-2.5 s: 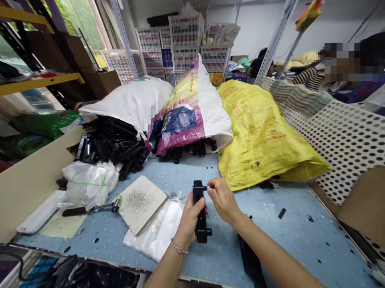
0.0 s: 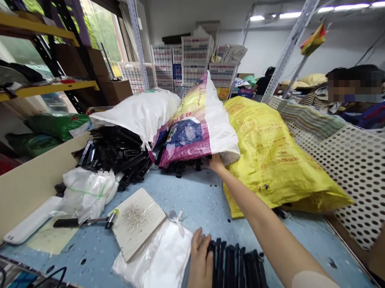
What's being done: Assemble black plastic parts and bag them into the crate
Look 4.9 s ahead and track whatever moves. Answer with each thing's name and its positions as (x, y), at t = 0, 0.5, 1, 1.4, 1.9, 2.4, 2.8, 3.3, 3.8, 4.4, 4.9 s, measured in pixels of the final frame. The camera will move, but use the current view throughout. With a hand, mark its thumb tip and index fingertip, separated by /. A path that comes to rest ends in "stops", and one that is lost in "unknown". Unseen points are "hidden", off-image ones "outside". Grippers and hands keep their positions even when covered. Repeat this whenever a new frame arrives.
black plastic assembly 3: (217, 262) (230, 250) stops
black plastic assembly 4: hidden (198, 212) (199, 261) (185, 252) (209, 263) outside stops
black plastic assembly 5: hidden hidden hidden hidden hidden (201, 232) (196, 268) outside outside (214, 254) (208, 250)
clear plastic bag 1: hidden hidden hidden hidden hidden hidden hidden (160, 269) (160, 269) (159, 262) (161, 264)
left hand: (210, 251)/(209, 238) (202, 212)/(189, 197) (201, 226)/(196, 212) (192, 226)/(193, 221) (207, 261)/(203, 236) (207, 222)/(206, 216) (204, 249)/(202, 245) (202, 271)/(198, 277) outside (173, 269)/(171, 270) (174, 263)/(170, 270)
right hand: (206, 159)/(207, 156) (208, 219)/(206, 207) (213, 231)/(212, 241) (211, 217)/(210, 223) (195, 162)/(199, 161) (217, 229)/(215, 226) (212, 272)/(210, 268) outside/(263, 272) outside outside/(216, 270) (214, 275)/(206, 269)

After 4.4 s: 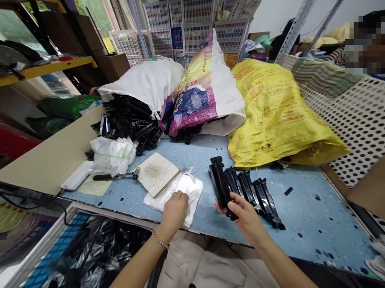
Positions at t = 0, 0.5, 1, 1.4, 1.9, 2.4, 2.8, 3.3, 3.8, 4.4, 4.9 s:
black plastic assembly 4: (226, 195) (226, 195) (226, 195) (226, 195) (226, 195) (226, 195) (212, 200) (195, 181) (190, 214) (196, 224) (174, 225)
black plastic assembly 5: (221, 186) (217, 185) (201, 171) (208, 202) (187, 203) hidden hidden hidden hidden hidden hidden
left hand: (189, 201)/(188, 202) (190, 198)/(187, 202) (184, 196)/(184, 198) (174, 196)/(183, 180) (190, 237)/(207, 211) (92, 275)/(98, 268) (193, 201)/(194, 205) (183, 198)/(187, 199) (177, 207)/(189, 188) (172, 209)/(174, 185) (183, 246)/(198, 227)
right hand: (228, 204)/(223, 197) (221, 198)/(215, 197) (206, 183)/(202, 184) (215, 207)/(202, 213) (192, 222)/(189, 213) (228, 198)/(225, 188) (227, 197)/(226, 190) (206, 184)/(204, 184) (202, 215)/(194, 225) (209, 218)/(201, 228) (188, 228)/(185, 222)

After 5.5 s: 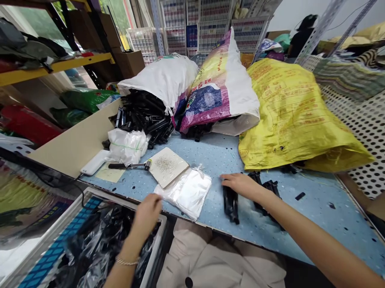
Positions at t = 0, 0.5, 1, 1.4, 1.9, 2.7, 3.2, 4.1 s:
black plastic assembly 2: (257, 192) (257, 192) (257, 192) (257, 192) (257, 192) (232, 200) (222, 182) (217, 172)
black plastic assembly 3: (230, 200) (231, 185) (211, 171) (210, 201) (158, 229) hidden hidden hidden
clear plastic bag 3: (188, 191) (188, 189) (186, 190) (188, 190) (154, 224) hidden hidden hidden
left hand: (159, 205)/(162, 205) (197, 190)/(193, 193) (188, 191)/(195, 190) (187, 197)/(197, 178) (142, 248)/(160, 233) (196, 194)/(193, 196) (197, 196)/(196, 199) (197, 197)/(192, 191)
right hand: (231, 185)/(224, 188) (233, 195)/(226, 192) (211, 183)/(207, 183) (213, 209)/(206, 215) (238, 196)/(229, 188) (239, 203)/(238, 198) (226, 191)/(221, 194) (219, 180)/(217, 182)

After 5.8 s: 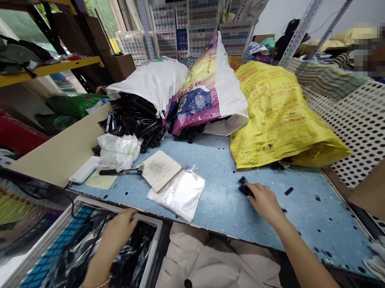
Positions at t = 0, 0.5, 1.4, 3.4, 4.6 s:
black plastic assembly 1: (256, 198) (243, 201) (206, 175) hidden hidden
white and purple woven sack: (209, 94) (209, 94) (209, 94) (209, 94) (219, 93)
left hand: (135, 217)/(138, 216) (192, 195)/(187, 197) (181, 190)/(182, 189) (150, 252)/(149, 254) (193, 119)/(194, 124)
right hand: (252, 195)/(246, 186) (249, 203)/(248, 200) (208, 181)/(205, 183) (208, 212)/(205, 208) (246, 114)/(242, 115)

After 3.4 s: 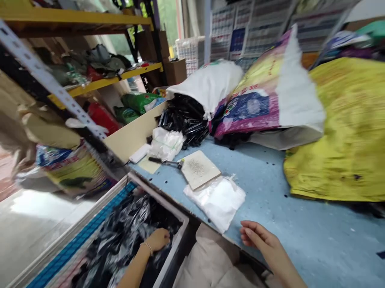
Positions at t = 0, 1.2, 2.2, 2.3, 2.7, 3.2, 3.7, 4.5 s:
black plastic assembly 6: hidden hidden (242, 165) (240, 164) (257, 198) (304, 240) (282, 218) (329, 235)
white and purple woven sack: (274, 98) (282, 99) (277, 104) (274, 107) stops
left hand: (177, 241)/(176, 243) (242, 125)/(241, 131) (227, 144)/(218, 135) (227, 151)/(219, 142) (250, 194)/(247, 184) (299, 229)/(293, 230) (274, 208)/(266, 201) (277, 190)/(272, 185)
right hand: (246, 230)/(241, 224) (319, 129)/(311, 130) (267, 176)/(264, 167) (248, 176)/(246, 170) (265, 211)/(253, 215) (309, 218)/(299, 213) (278, 238)/(272, 232) (290, 195)/(286, 184)

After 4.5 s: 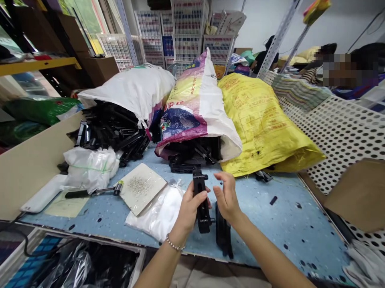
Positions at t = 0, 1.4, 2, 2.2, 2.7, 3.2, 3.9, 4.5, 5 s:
black plastic assembly 7: (202, 201) (211, 226) (240, 232) stops
black plastic assembly 8: hidden (207, 162) (224, 220) (206, 228) (194, 219) (217, 236) stops
black plastic assembly 9: hidden hidden hidden hidden hidden (215, 171) (201, 214) (210, 224) (206, 226)
black plastic assembly 10: hidden hidden (183, 167) (183, 167) (183, 167) (183, 167) (183, 167) (180, 165) (187, 208)
left hand: (206, 191)/(205, 185) (207, 208)/(204, 194) (220, 204)/(217, 196) (204, 196)/(202, 196) (192, 203)/(189, 197) (204, 201)/(199, 189) (203, 197)/(204, 197) (205, 215)/(202, 200) (190, 192)/(192, 189)
right hand: (216, 191)/(213, 181) (215, 164)/(214, 167) (224, 194)/(221, 184) (217, 196)/(212, 192) (211, 172)/(211, 166) (220, 180)/(220, 169) (213, 210)/(210, 209) (185, 168)/(184, 163) (204, 199)/(201, 187)

